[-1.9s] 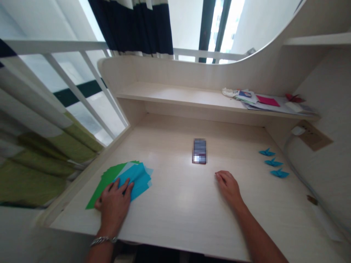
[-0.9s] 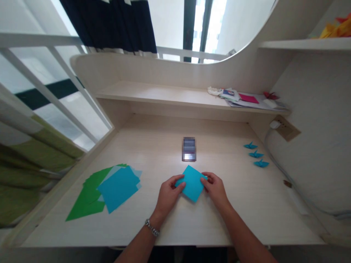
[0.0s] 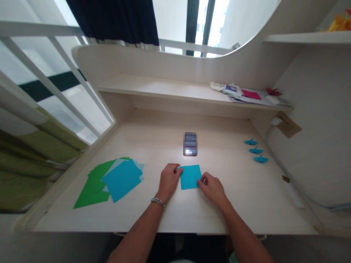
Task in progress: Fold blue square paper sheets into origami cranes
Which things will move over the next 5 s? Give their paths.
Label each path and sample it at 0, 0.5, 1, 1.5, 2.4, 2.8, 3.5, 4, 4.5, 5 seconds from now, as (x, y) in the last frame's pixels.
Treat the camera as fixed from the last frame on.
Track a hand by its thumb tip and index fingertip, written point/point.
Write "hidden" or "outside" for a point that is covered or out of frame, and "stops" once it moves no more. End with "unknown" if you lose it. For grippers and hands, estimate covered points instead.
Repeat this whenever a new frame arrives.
blue square origami paper: (190, 177) (191, 178) (192, 178) (191, 175) (190, 163) (192, 167) (190, 171) (190, 172) stops
left hand: (181, 169)/(181, 167) (176, 174)/(177, 172) (187, 174)/(184, 167) (186, 172)/(185, 166) (186, 162)/(186, 162) (188, 166)/(189, 164) (186, 170)/(186, 164) (187, 171)/(187, 165) (186, 171)/(187, 166) (186, 172)/(188, 168)
right hand: (200, 181)/(202, 183) (204, 182)/(203, 186) (207, 179)/(205, 185) (202, 174)/(202, 173) (197, 164)/(197, 162) (198, 165)/(197, 161) (195, 168)/(193, 166) stops

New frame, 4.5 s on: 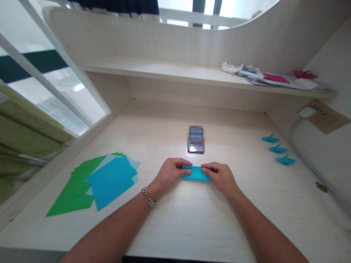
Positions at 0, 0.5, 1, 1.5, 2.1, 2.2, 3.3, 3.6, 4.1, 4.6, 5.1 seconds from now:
blue square origami paper: (196, 174) (196, 177) (195, 176) (193, 179) (192, 180) (192, 180) (193, 175) (194, 175) (193, 173) (192, 169) (193, 166)
left hand: (191, 172)/(192, 166) (191, 174)/(193, 168) (194, 169)/(195, 172) (195, 168)/(196, 170) (195, 171)/(196, 172) (195, 172)/(196, 172) (195, 166)/(195, 169) (195, 166)/(195, 169) (194, 164)/(194, 166) (193, 162)/(192, 163) (192, 161)/(193, 160)
right hand: (203, 170)/(201, 167) (203, 172)/(200, 170) (201, 167)/(199, 161) (199, 166)/(198, 161) (199, 166)/(198, 163) (199, 166)/(198, 163) (201, 161)/(201, 161) (202, 161)/(201, 163) (201, 161)/(199, 165) (196, 166)/(196, 172) (195, 167)/(196, 173)

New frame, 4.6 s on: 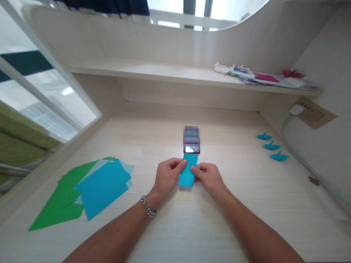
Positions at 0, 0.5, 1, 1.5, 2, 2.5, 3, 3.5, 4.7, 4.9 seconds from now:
blue square origami paper: (188, 170) (189, 167) (194, 162) (192, 160) (190, 159) (192, 161) (191, 169) (194, 176) stops
left hand: (188, 163)/(188, 164) (187, 162)/(188, 161) (191, 167)/(190, 174) (189, 166)/(188, 172) (189, 164)/(188, 170) (190, 166)/(188, 173) (191, 167)/(190, 173) (193, 169)/(190, 175) (190, 167)/(188, 170) (190, 166)/(187, 170)
right hand: (192, 166)/(192, 172) (191, 168)/(192, 174) (195, 164)/(196, 170) (193, 165)/(193, 171) (192, 167)/(192, 170) (195, 164)/(196, 170) (195, 165)/(197, 169) (196, 165)/(197, 168) (196, 169)/(198, 172) (201, 160)/(200, 167)

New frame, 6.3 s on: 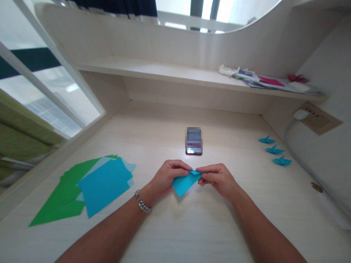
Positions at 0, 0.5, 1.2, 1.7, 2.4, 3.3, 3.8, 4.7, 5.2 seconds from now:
right hand: (203, 176)/(197, 170) (197, 176)/(195, 175) (195, 178)/(194, 176) (197, 176)/(195, 173) (197, 174)/(198, 169) (199, 171)/(199, 168) (197, 174)/(196, 169) (197, 176)/(195, 174) (196, 175)/(195, 178)

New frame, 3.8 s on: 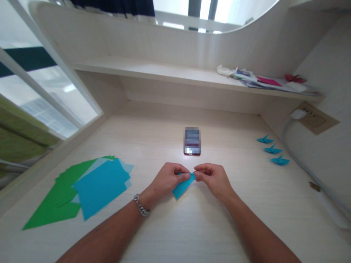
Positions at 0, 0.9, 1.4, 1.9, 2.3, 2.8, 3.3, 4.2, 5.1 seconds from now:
blue square origami paper: (183, 186) (185, 184) (186, 183) (185, 176) (186, 179) (188, 182) (185, 176) (189, 185) (186, 191)
left hand: (190, 176)/(191, 177) (190, 178)/(191, 173) (189, 173)/(193, 170) (191, 179)/(191, 173) (190, 171)/(190, 175) (191, 173)/(191, 177) (187, 168)/(187, 173) (192, 176)/(192, 179) (189, 177)/(191, 181)
right hand: (195, 175)/(194, 170) (195, 177)/(193, 175) (194, 175)/(193, 178) (194, 173)/(193, 176) (194, 174)/(194, 177) (193, 176)/(194, 179) (196, 174)/(197, 179) (194, 179)/(193, 182) (195, 178)/(196, 182)

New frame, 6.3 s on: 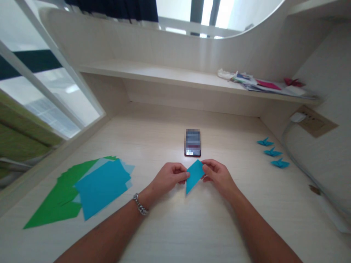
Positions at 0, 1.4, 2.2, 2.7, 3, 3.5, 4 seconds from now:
blue square origami paper: (195, 175) (187, 182) (187, 185) (188, 184) (187, 185) (187, 185) (189, 180)
left hand: (191, 174)/(189, 177) (188, 175)/(189, 172) (190, 177)/(190, 175) (191, 173)/(192, 169) (192, 175)/(192, 172) (193, 176)/(192, 172) (195, 176)/(193, 169)
right hand: (203, 166)/(200, 167) (199, 179)/(194, 172) (194, 178)/(192, 176) (193, 179)/(194, 176) (193, 179)/(193, 176) (193, 180)/(192, 177) (194, 176)/(194, 173)

